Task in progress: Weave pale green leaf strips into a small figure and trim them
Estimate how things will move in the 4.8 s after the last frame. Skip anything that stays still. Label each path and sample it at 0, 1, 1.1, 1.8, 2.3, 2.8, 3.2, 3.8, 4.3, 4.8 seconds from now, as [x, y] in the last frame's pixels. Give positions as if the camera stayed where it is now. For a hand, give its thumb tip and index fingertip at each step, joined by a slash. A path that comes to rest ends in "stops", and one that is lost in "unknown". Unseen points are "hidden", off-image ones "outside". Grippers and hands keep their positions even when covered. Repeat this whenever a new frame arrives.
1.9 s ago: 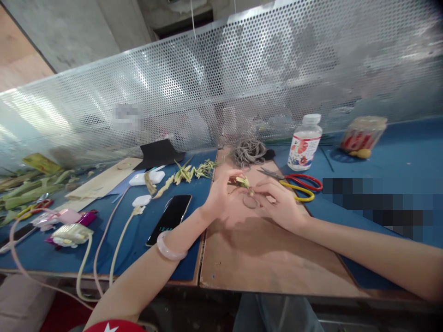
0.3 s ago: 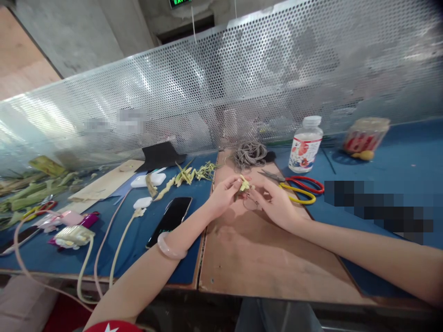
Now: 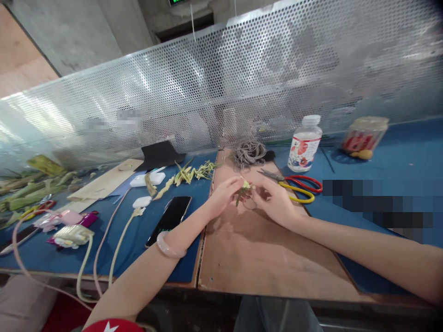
left hand: [244, 181]/[251, 185] [248, 193]/[249, 187] [248, 191]/[249, 186] [248, 191]/[250, 185] [246, 191]/[246, 188] [248, 191]/[247, 181] [247, 188]/[241, 187] [246, 187]/[242, 198] [243, 192]/[243, 203] [238, 189]/[235, 201]
right hand: [253, 193]/[250, 193] [253, 195]/[254, 197] [253, 193]/[254, 195] [253, 193]/[248, 195] [254, 194]/[255, 199] [257, 193]/[259, 197] [255, 195]/[257, 198] [255, 195]/[255, 198] [256, 196]/[258, 200] [256, 187]/[256, 190]

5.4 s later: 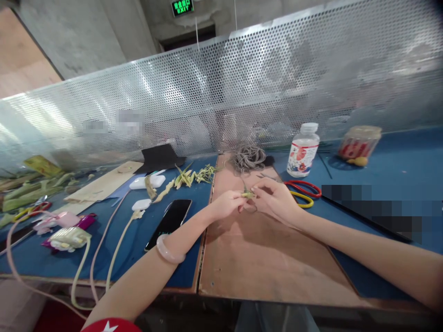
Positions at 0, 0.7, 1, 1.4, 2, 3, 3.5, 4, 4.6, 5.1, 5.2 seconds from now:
pale green woven leaf figure: [247, 195] [245, 195] [245, 198] [247, 193] [246, 184] [245, 190] [243, 192] [245, 189] [246, 194] [245, 199] [246, 200]
left hand: [247, 199]/[243, 211] [245, 193]/[249, 203] [247, 195]/[248, 204] [244, 196]/[248, 205] [244, 189]/[250, 193] [245, 193]/[243, 200] [249, 199]/[250, 194] [249, 193]/[246, 187] [249, 196]/[247, 195] [252, 198]/[249, 198] [250, 198]/[247, 199]
right hand: [255, 188]/[253, 193] [253, 202]/[248, 206] [254, 202]/[246, 204] [255, 195]/[248, 197] [251, 193]/[253, 196] [248, 198]/[252, 203] [250, 201]/[251, 206] [251, 201]/[253, 207] [253, 192]/[255, 197] stops

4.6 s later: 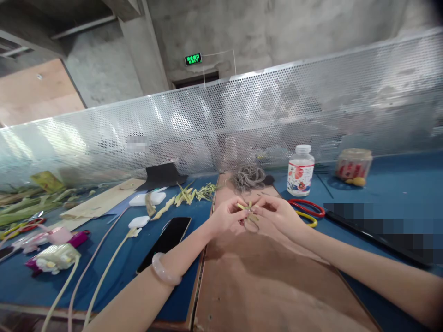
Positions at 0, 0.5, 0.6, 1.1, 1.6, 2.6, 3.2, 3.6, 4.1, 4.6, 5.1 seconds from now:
pale green woven leaf figure: [248, 210] [247, 215] [248, 217] [247, 222] [247, 225] [246, 222] [247, 213] [245, 213] [247, 222] [249, 230] [247, 231]
left hand: [251, 212]/[249, 211] [253, 214]/[250, 215] [251, 214]/[249, 215] [250, 217]/[247, 217] [250, 220]/[248, 217] [255, 223]/[247, 221] [247, 205]/[247, 213] [246, 203]/[244, 208] [247, 207]/[246, 213] [246, 209]/[246, 217] [245, 209]/[242, 222]
right hand: [255, 208]/[256, 213] [255, 210]/[257, 213] [254, 210]/[256, 213] [256, 212]/[254, 217] [256, 217]/[249, 219] [259, 218]/[252, 221] [261, 207]/[255, 208] [256, 222]/[247, 224] [254, 226]/[249, 231] [254, 229]/[244, 226] [255, 229]/[247, 231]

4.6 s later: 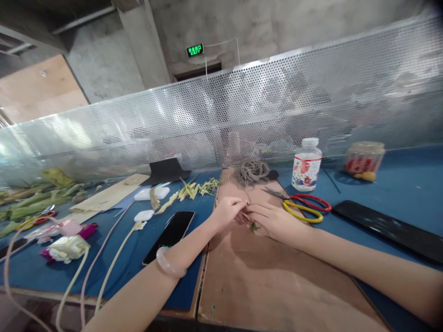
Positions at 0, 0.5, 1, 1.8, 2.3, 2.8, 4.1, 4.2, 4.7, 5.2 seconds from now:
pale green woven leaf figure: [253, 224] [251, 225] [253, 222] [248, 205] [246, 209] [245, 207] [246, 208] [246, 208] stops
left hand: [249, 203]/[249, 212] [249, 203]/[245, 216] [248, 200]/[246, 211] [251, 206]/[254, 194] [257, 216]/[255, 209] [254, 212]/[252, 207] [255, 213]/[254, 205] [254, 214]/[253, 204] [257, 215]/[254, 193] [257, 214]/[256, 195]
right hand: [257, 223]/[247, 220] [259, 223]/[250, 225] [260, 219]/[252, 222] [258, 212]/[254, 216] [257, 219]/[257, 225] [261, 219]/[254, 219] [260, 209]/[249, 207] [260, 209]/[248, 205] [260, 206]/[255, 207] [260, 207]/[256, 208]

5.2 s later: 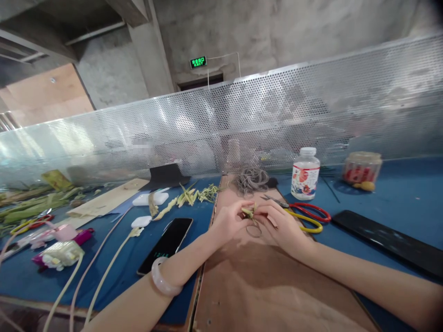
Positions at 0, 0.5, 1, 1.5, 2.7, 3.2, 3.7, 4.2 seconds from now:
pale green woven leaf figure: [248, 214] [246, 217] [244, 221] [250, 221] [244, 219] [245, 220] stops
left hand: [256, 223]/[255, 203] [256, 216]/[254, 217] [250, 209]/[254, 214] [253, 214]/[256, 221] [234, 207]/[237, 201] [250, 212]/[249, 211] [253, 217]/[250, 213] [250, 215]/[250, 216]
right hand: [259, 216]/[254, 216] [259, 214]/[254, 215] [258, 213]/[253, 215] [264, 218]/[258, 218] [256, 208]/[257, 212] [255, 215]/[251, 216] stops

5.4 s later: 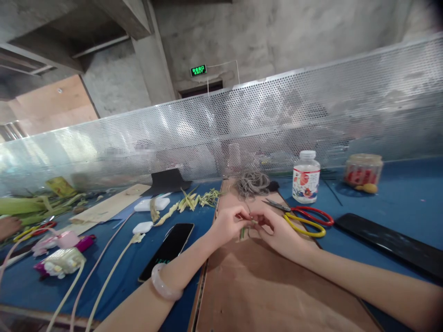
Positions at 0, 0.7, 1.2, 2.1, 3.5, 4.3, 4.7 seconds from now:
pale green woven leaf figure: [246, 228] [247, 227] [246, 227] [247, 231] [249, 224] [248, 219] [248, 215]
left hand: [254, 223]/[251, 222] [252, 221]/[251, 222] [252, 222]/[252, 224] [256, 226]/[252, 225] [253, 226]/[249, 220] [245, 223]/[241, 205] [248, 222]/[246, 214]
right hand: [258, 228]/[249, 216] [256, 226]/[250, 223] [257, 226]/[252, 226] [254, 220]/[254, 231] [255, 217]/[256, 225] [255, 214]/[260, 222] [258, 211]/[258, 216]

